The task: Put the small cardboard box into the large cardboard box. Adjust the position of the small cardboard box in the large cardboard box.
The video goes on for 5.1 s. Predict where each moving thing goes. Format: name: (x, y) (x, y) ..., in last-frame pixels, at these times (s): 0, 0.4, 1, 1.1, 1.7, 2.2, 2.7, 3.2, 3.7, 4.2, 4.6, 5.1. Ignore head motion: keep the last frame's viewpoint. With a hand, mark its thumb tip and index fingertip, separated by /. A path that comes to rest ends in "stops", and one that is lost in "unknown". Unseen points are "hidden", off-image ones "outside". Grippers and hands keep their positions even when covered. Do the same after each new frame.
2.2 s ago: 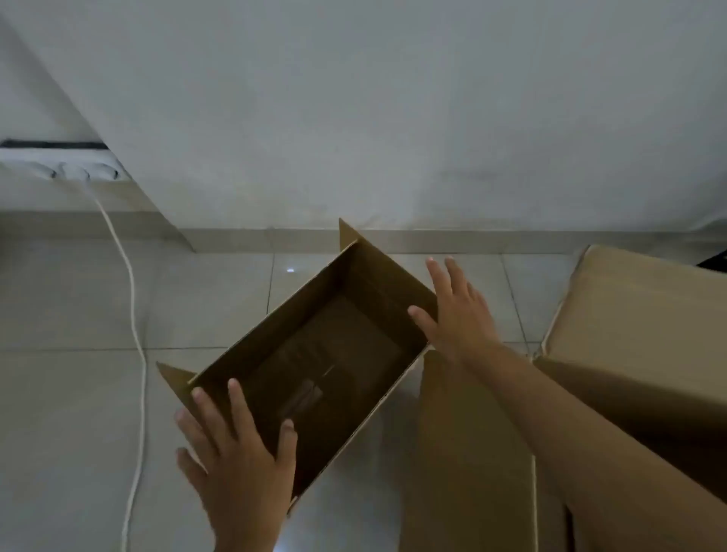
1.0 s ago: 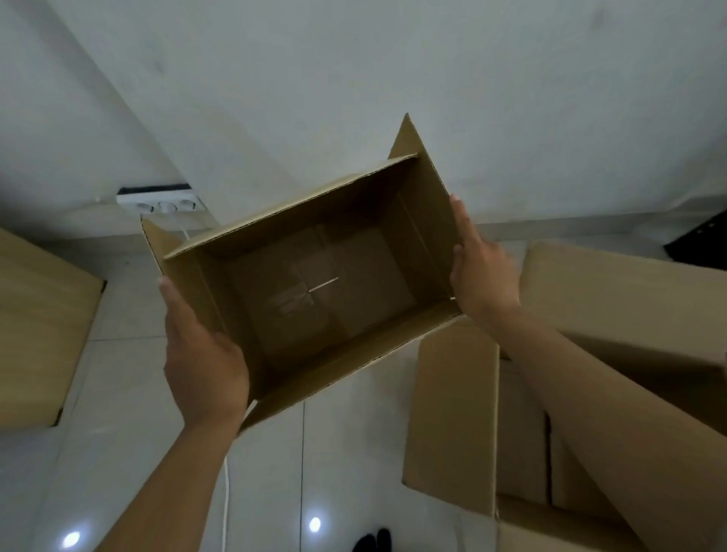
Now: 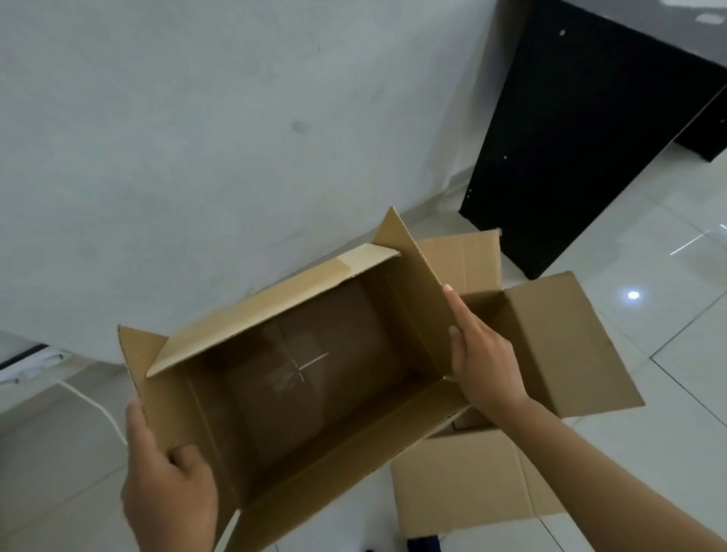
small cardboard box: (304, 376) (380, 376) (491, 344) (489, 340) (465, 347) (460, 351) (463, 346) (463, 354) (462, 352) (471, 340) stops
large cardboard box: (477, 381) (477, 381) (477, 381) (477, 381) (477, 381) (477, 381) (477, 381) (477, 381) (477, 381) (477, 381) (477, 381) (435, 348)
left hand: (183, 446)/(139, 390) (273, 402)/(243, 349) (407, 349)/(393, 310) (408, 344)/(396, 307) (398, 352)/(390, 324) (403, 362)/(380, 338) (453, 355)/(441, 332) (446, 321)/(430, 297) (450, 326)/(440, 303) (435, 368)/(419, 340) (432, 402)/(395, 382) (437, 403)/(410, 383)
right hand: (451, 329)/(449, 283) (523, 345)/(527, 300) (575, 336)/(577, 303) (568, 335)/(570, 304) (531, 352)/(531, 325) (517, 338)/(526, 314) (494, 364)/(488, 344) (501, 392)/(499, 367) (492, 393)/(488, 372) (519, 380)/(507, 358) (533, 402)/(533, 383) (517, 399)/(517, 375)

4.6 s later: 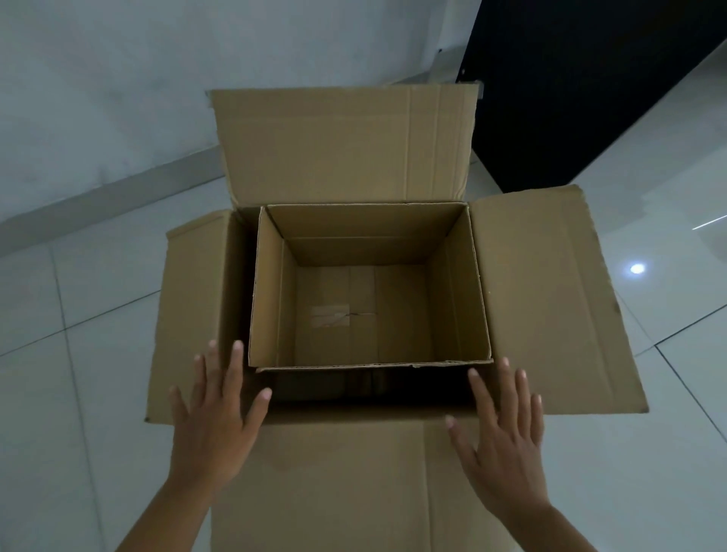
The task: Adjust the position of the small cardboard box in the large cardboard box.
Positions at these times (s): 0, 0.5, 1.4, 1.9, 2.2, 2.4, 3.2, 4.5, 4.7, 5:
small cardboard box: (367, 287) (367, 287) (387, 221) (384, 205) (381, 189) (379, 171) (384, 147) (419, 107) (424, 101) (428, 91)
large cardboard box: (356, 310) (358, 299) (375, 234) (372, 221) (373, 208) (372, 196) (371, 177) (407, 141) (411, 136) (414, 124)
left hand: (271, 383)/(220, 339) (295, 382)/(267, 341) (289, 279)/(255, 245) (296, 267)/(262, 235) (300, 255)/(267, 225) (303, 241)/(270, 212) (315, 209)/(271, 172) (351, 160)/(322, 124) (357, 153)/(327, 120) (362, 138)/(330, 113)
right hand: (450, 409)/(467, 370) (432, 394)/(448, 352) (478, 257)/(517, 221) (472, 242)/(511, 203) (474, 229)/(510, 190) (474, 213)/(507, 173) (507, 154)/(574, 149) (492, 139)/(530, 108) (496, 131)/(536, 103) (500, 118)/(543, 89)

